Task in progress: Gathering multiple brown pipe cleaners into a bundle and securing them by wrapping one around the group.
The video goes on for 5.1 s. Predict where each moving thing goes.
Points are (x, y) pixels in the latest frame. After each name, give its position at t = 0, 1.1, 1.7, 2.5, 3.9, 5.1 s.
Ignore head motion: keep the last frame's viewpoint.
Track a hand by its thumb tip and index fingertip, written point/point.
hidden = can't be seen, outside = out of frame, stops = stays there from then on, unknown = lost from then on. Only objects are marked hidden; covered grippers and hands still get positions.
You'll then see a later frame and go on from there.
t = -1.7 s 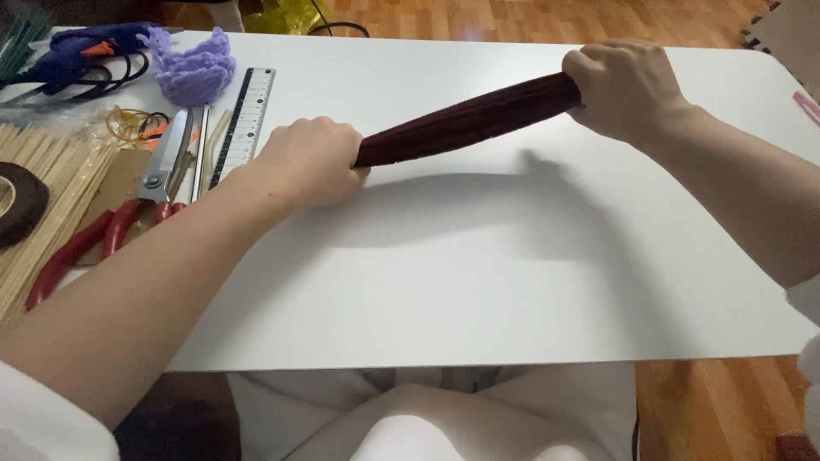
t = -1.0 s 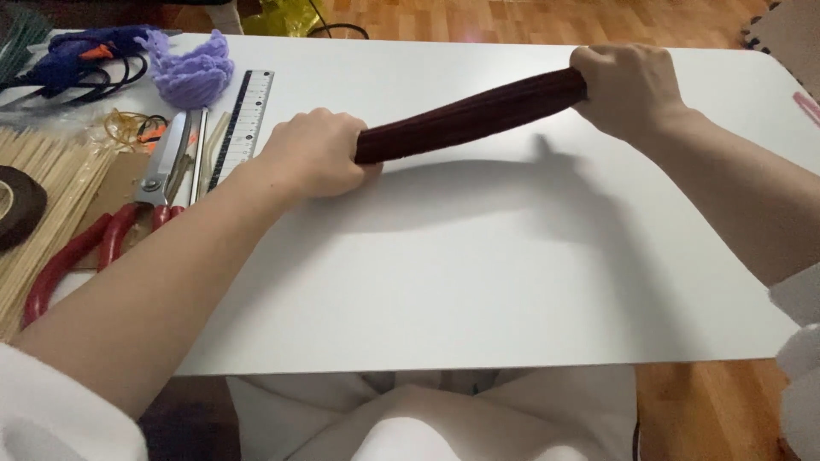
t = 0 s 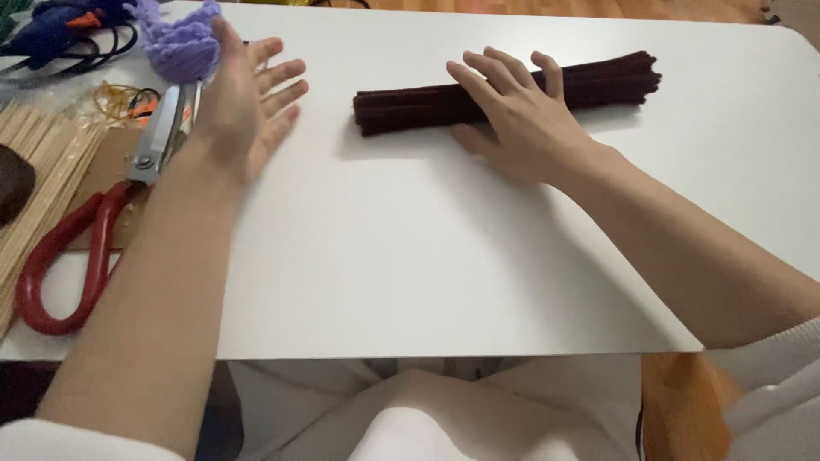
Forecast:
left hand: (237, 41)/(288, 45) (356, 119)/(357, 85) (360, 118)/(361, 83) (367, 131)/(341, 77) (374, 133)/(342, 68) (367, 96)/(346, 86)
right hand: (459, 131)/(452, 70) (414, 122)/(418, 133) (404, 131)/(401, 92) (404, 114)/(391, 96) (410, 113)/(394, 94) (388, 99)/(370, 59)

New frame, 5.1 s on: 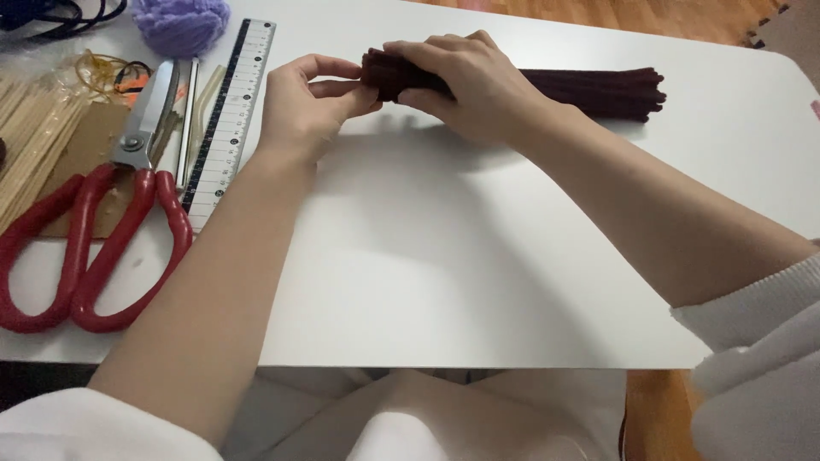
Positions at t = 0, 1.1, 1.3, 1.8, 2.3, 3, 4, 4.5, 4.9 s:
left hand: (382, 88)/(360, 76) (366, 91)/(367, 74) (353, 99)/(362, 77) (375, 113)/(381, 86) (377, 116)/(382, 92) (386, 106)/(380, 92) (385, 106)/(378, 95) (387, 102)/(379, 98) (384, 99)/(377, 98)
right hand: (403, 94)/(386, 50) (406, 106)/(387, 63) (410, 112)/(387, 72) (409, 109)/(393, 79) (403, 109)/(407, 105) (413, 105)/(409, 107) (406, 89)/(408, 90) (409, 94)/(408, 96) (411, 81)/(411, 85)

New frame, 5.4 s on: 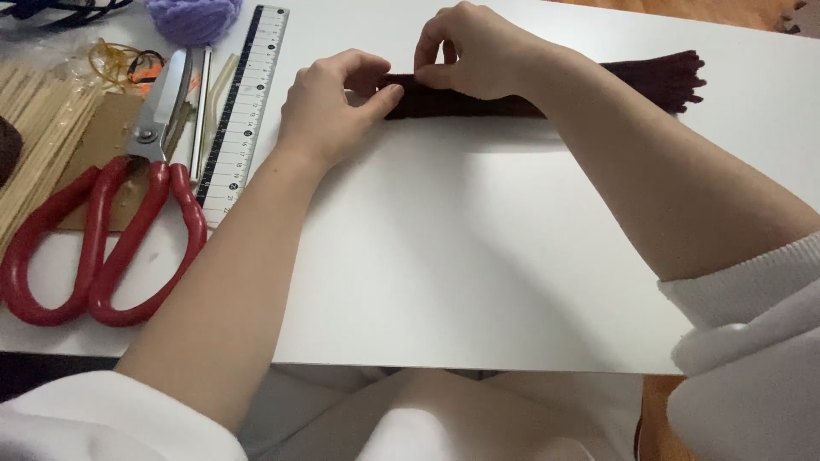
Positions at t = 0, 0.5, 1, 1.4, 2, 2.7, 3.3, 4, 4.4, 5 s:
right hand: (422, 73)/(424, 78) (424, 72)/(423, 77) (423, 74)/(419, 73) (430, 81)/(433, 87) (430, 75)/(436, 85) (423, 75)/(424, 81) (457, 81)/(451, 78) (453, 75)/(451, 87) (448, 74)/(451, 81) (446, 79)/(449, 86)

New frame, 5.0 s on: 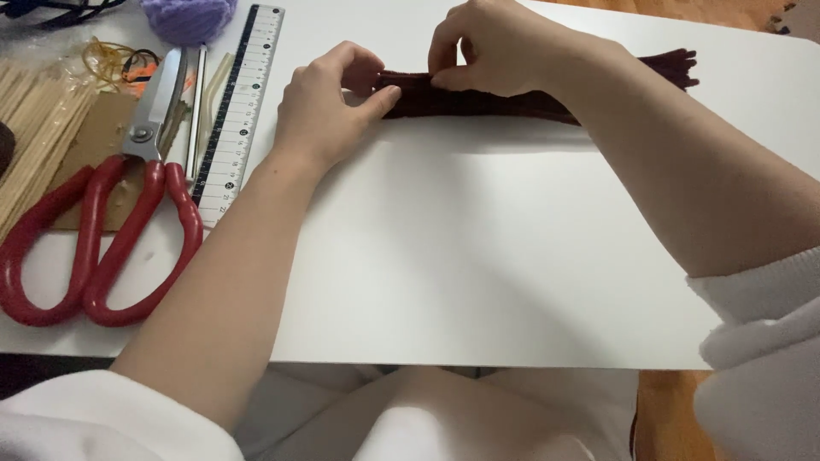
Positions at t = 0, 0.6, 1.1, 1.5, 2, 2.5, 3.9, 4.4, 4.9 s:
single brown pipe cleaner: hidden hidden hidden (551, 29) (616, 46) hidden hidden hidden hidden
left hand: (394, 95)/(381, 79) (395, 94)/(363, 79) (394, 92)/(383, 87) stops
right hand: (442, 79)/(444, 85) (432, 82)/(440, 86) (430, 75)/(437, 81) (454, 25)/(459, 34) (443, 66)/(441, 72) (425, 64)/(436, 74) unknown

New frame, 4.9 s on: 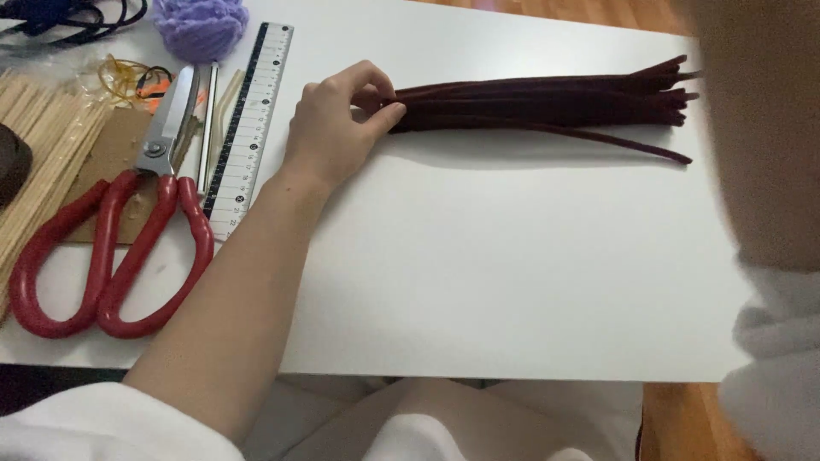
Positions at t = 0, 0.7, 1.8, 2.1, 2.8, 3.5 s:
single brown pipe cleaner: hidden hidden (434, 3) (539, 53) hidden hidden
left hand: (398, 110)/(389, 108) (402, 110)/(386, 94) (400, 111)/(401, 109) (401, 111)/(399, 107) (403, 110)/(401, 104) (393, 96)/(393, 88)

